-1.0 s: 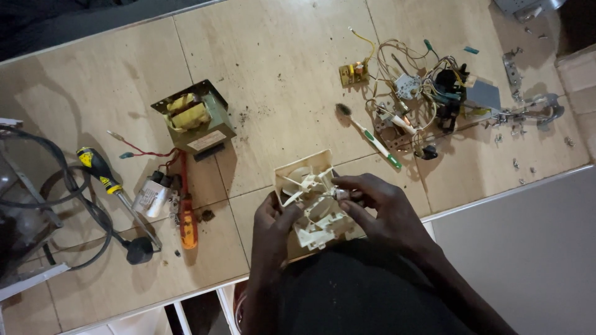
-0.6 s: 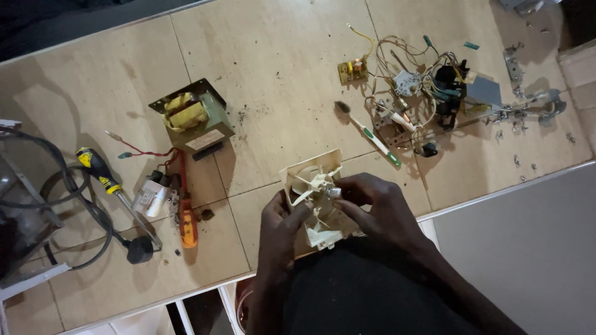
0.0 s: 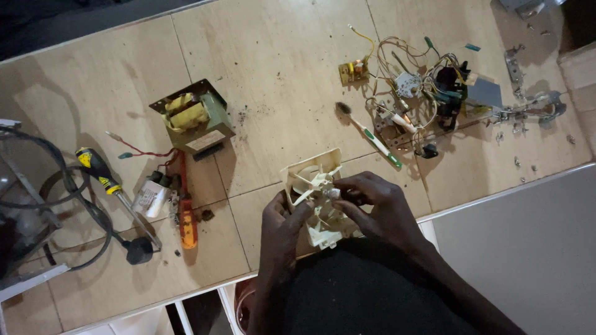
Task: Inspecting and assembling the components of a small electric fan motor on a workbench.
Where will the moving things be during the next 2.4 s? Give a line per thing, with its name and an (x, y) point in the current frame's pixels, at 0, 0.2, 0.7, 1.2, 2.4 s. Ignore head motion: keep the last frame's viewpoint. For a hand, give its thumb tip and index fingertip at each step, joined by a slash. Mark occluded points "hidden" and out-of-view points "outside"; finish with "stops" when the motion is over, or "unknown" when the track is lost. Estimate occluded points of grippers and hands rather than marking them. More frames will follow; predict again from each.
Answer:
small silver motor rotor: (333, 194) (332, 194) (338, 193) hidden (348, 191)
right hand: (338, 201)/(335, 182) (336, 203)/(333, 183) (343, 202)/(336, 187) (334, 207)/(327, 196) (346, 197)/(343, 183)

